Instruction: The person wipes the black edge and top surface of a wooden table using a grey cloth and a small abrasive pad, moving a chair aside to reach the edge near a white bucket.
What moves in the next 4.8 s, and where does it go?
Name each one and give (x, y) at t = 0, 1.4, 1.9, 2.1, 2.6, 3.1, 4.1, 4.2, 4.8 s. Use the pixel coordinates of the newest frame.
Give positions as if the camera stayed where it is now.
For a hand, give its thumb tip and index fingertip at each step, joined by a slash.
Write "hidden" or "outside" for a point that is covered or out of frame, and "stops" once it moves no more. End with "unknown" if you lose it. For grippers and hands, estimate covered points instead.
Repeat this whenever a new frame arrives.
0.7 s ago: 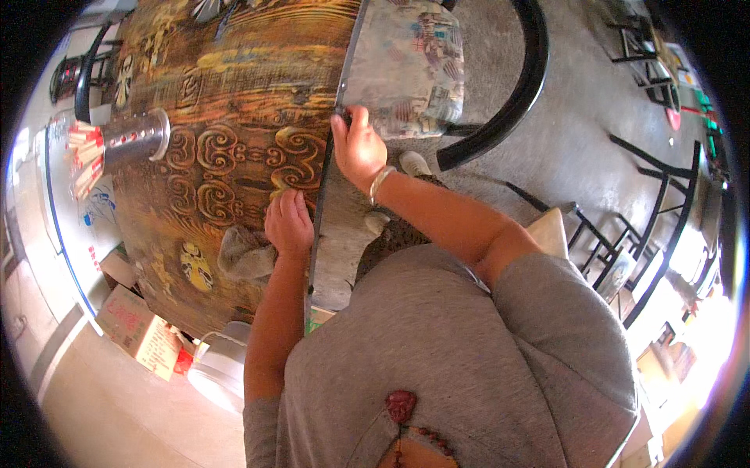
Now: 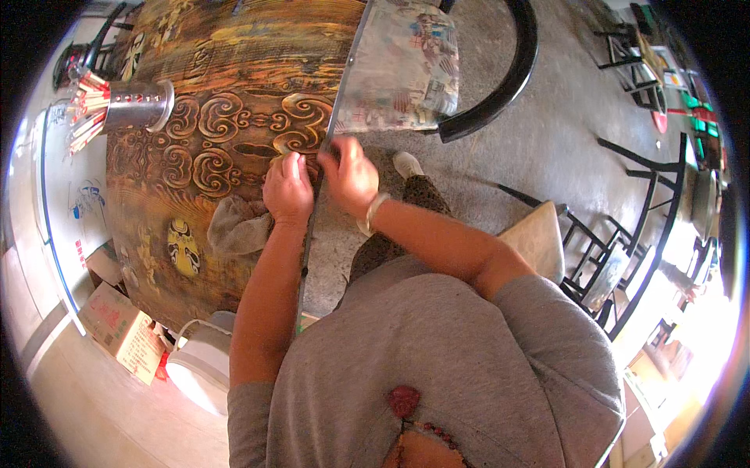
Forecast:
dark steel wool scouring pad: (332, 151) (341, 138) (324, 211) (341, 127) (330, 113) (366, 115) outside (373, 0) (365, 122)
left hand: (302, 157)/(294, 152) (305, 155)/(298, 151) (303, 157)/(295, 154) (300, 157)/(292, 153) (300, 158)/(291, 156) (298, 162)/(290, 160) (297, 170)/(290, 168) (296, 170)/(290, 168) (301, 171)/(304, 166)
right hand: (323, 152)/(339, 137) (328, 141)/(346, 127) (318, 214)/(329, 196) (332, 131)/(347, 119) (326, 119)/(337, 105) (364, 97)/(361, 95) outside (352, 2)/outside (361, 117)/(350, 105)

